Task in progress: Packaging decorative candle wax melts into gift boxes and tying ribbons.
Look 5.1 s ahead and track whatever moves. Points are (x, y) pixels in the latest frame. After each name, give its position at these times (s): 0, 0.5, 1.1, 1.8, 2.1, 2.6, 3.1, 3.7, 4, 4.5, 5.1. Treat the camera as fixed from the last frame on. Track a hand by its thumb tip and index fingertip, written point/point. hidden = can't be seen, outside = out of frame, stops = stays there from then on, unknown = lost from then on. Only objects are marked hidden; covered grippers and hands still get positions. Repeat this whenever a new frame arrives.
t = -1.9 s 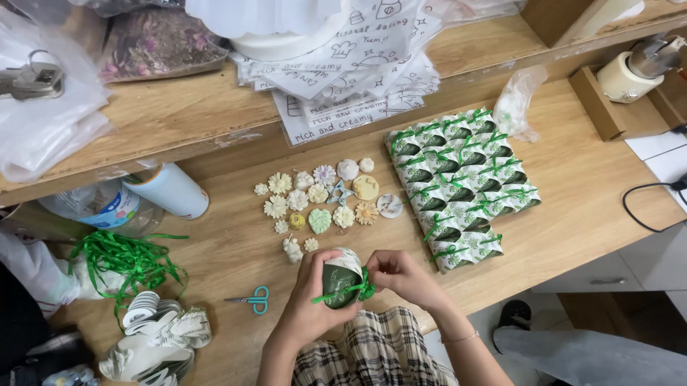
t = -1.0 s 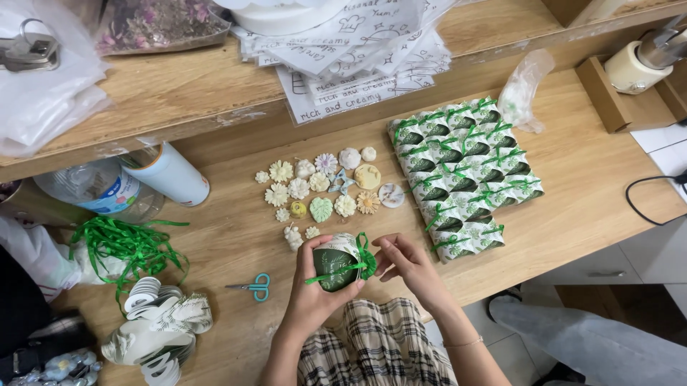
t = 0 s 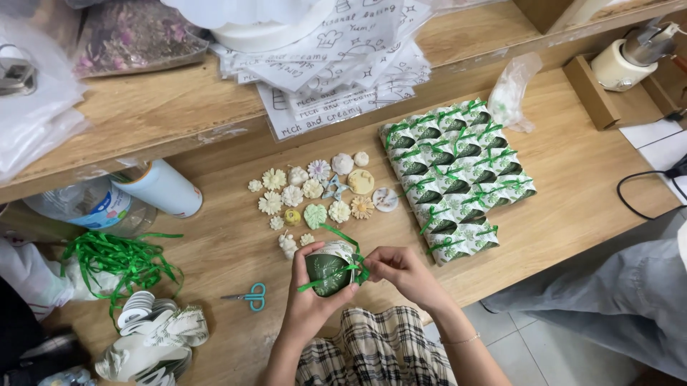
green ribbon: (359, 268) (359, 269) (358, 260) (358, 272) (358, 272) (362, 282) (356, 264) (359, 261) (358, 265) (359, 282) (351, 273)
right hand: (369, 265)/(364, 271) (364, 264)/(366, 272) (370, 263)/(370, 268) (368, 266)/(362, 270) (366, 270)/(368, 270) (368, 279)/(369, 281) (370, 267)/(361, 275) (372, 259)/(365, 265) (364, 268)/(369, 272) (368, 274)/(363, 277) (362, 269)/(356, 273)

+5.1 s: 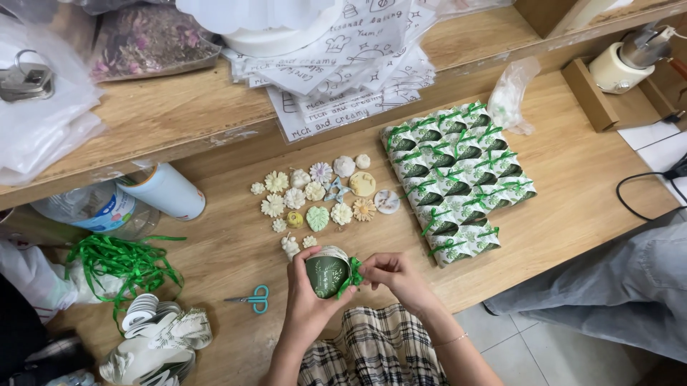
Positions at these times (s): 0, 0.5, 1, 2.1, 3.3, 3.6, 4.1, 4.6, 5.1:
green and white paper gift box: (327, 272) (321, 270) (306, 264) (324, 269) (314, 271) (313, 271) (308, 272) (308, 272) (303, 280)
green ribbon: (353, 276) (354, 264) (341, 265) (352, 259) (342, 261) (345, 265) (336, 260) (332, 261) (333, 268)
left hand: (354, 287)/(316, 248) (347, 282)/(311, 248) (334, 270)/(290, 246) (352, 278)/(309, 249) (342, 277)/(295, 251) (341, 279)/(295, 249) (335, 277)/(298, 253) (333, 280)/(290, 254) (331, 288)/(289, 259)
right hand: (364, 271)/(359, 275) (375, 256)/(365, 255) (365, 297)/(372, 300) (358, 267)/(363, 275) (369, 256)/(365, 248) (352, 279)/(361, 283) (347, 273)/(344, 267) (404, 282)/(409, 288) (356, 255)/(351, 256)

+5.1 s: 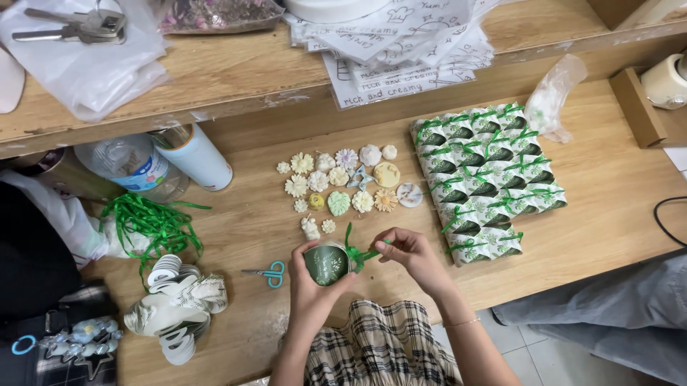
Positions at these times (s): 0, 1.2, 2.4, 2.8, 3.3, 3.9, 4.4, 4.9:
green and white paper gift box: (326, 264) (310, 276) (210, 330) outside (206, 326) (337, 278) (383, 269) (381, 276)
green ribbon: (356, 256) (345, 270) (351, 247) (170, 231) hidden hidden hidden hidden
left hand: (354, 275)/(315, 242) (341, 292)/(305, 250) (255, 328)/(219, 298) (221, 365)/(195, 339) (227, 300)/(231, 281) (335, 266)/(329, 251) (404, 279)/(358, 255) (396, 286)/(350, 259)
right hand: (380, 245)/(375, 247) (351, 272)/(348, 271) (382, 219)/(387, 220) (150, 226)/(159, 217) (260, 276)/(248, 275) (354, 289)/(353, 252) (397, 256)/(400, 247) (395, 246)/(395, 243)

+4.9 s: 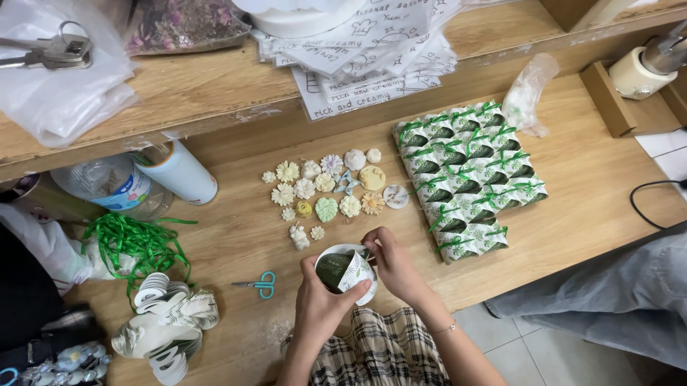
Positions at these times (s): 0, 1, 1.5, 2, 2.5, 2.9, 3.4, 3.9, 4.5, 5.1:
green and white paper gift box: (346, 273) (347, 270) (349, 264) (355, 269) (343, 276) (346, 278) (347, 298) stops
small printed plastic bag: hidden hidden hidden hidden hidden (344, 276) (350, 277) (357, 259) (357, 269) (331, 260)
round wax melt with dried petals: hidden hidden hidden hidden hidden (344, 277) (350, 275) (356, 260) (358, 271) (334, 264)
left hand: (368, 283)/(323, 259) (319, 267)/(299, 248) (333, 266)/(327, 260) (351, 275)/(348, 259) (316, 279)/(318, 269) (339, 285)/(321, 278) (324, 275)/(319, 278) (326, 255)/(328, 263) (354, 252)/(345, 255) (331, 246)/(316, 245)
right hand: (369, 245)/(369, 241) (390, 242)/(390, 242) (389, 252)/(388, 248) (359, 279)/(355, 259) (364, 277)/(374, 251) (360, 277)/(368, 251) (367, 273)/(369, 266) (386, 253)/(381, 253) (378, 258)/(373, 247) (363, 258)/(364, 256)

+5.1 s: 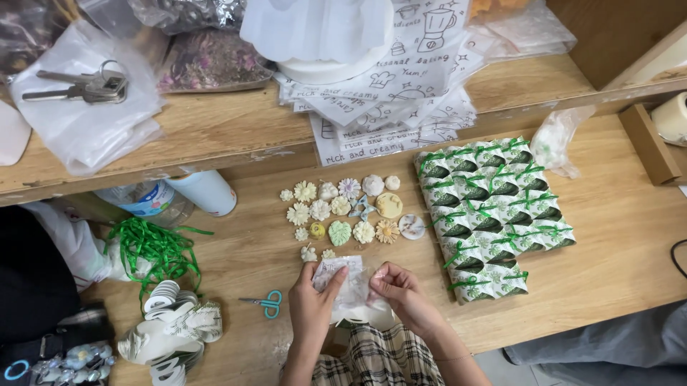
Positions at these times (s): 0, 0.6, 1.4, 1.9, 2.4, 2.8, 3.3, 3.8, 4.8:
green and white paper gift box: (360, 315) (360, 315) (360, 315) (360, 315) (360, 315) (360, 315) (360, 315) (350, 321) (339, 325)
small printed plastic bag: (343, 283) (354, 297) (300, 316) (334, 353) (337, 345) (335, 357) (318, 381) outside outside
round wax melt with dried petals: (346, 287) (347, 299) (350, 292) (349, 278) (351, 283) (348, 297) (359, 287) (362, 256) (354, 260)
left hand: (344, 269)/(330, 267) (329, 272)/(331, 282) (279, 285)/(275, 292) (356, 304)/(351, 287) (347, 299)/(343, 291) (343, 296)/(337, 285) (314, 316)/(304, 304) (331, 339)/(309, 318) (295, 337)/(290, 329)
right hand: (375, 283)/(376, 282) (374, 291)/(361, 288) (366, 290)/(357, 286) (363, 286)/(352, 266) (373, 289)/(363, 271) (365, 295)/(357, 282) (375, 282)/(362, 274) (373, 248)/(366, 249) (367, 260)/(364, 256)

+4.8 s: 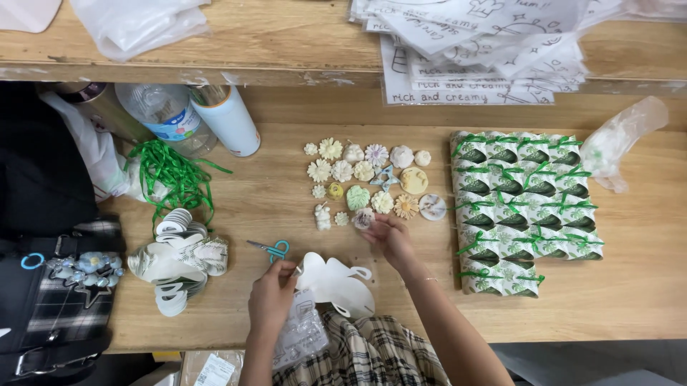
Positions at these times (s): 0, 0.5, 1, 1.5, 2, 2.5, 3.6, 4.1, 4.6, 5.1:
green and white paper gift box: (336, 285) (336, 285) (336, 285) (336, 285) (336, 285) (318, 270) (229, 289) (278, 239) (223, 289) (126, 297)
small printed plastic bag: (299, 332) (290, 322) (298, 303) (302, 303) (298, 309) (287, 321) outside (173, 319) (149, 318) (204, 282)
round wax melt with dried petals: (364, 219) (375, 213) (379, 206) (392, 184) (408, 188) (374, 226) (327, 229) stops
stack of unfolded paper gift boxes: (178, 258) (178, 258) (178, 258) (178, 258) (178, 258) (178, 258) (178, 258) (155, 245) (94, 216) (94, 216)
left hand: (295, 275)/(292, 267) (293, 270)/(290, 264) (304, 254)/(301, 246) (305, 256)/(301, 251) (302, 260)/(299, 253) (277, 276)/(271, 261) (153, 310)/(153, 294) (144, 270)/(171, 262) (92, 264)/(83, 265) (161, 225)/(174, 243)
right hand: (376, 222)/(374, 217) (388, 214)/(375, 193) (390, 220)/(389, 189) (383, 200)/(393, 169) (408, 191)/(419, 184) (381, 221)/(382, 219) (243, 269)/(225, 262) (260, 228)/(248, 220) (237, 271)/(218, 266) (213, 277)/(216, 271)

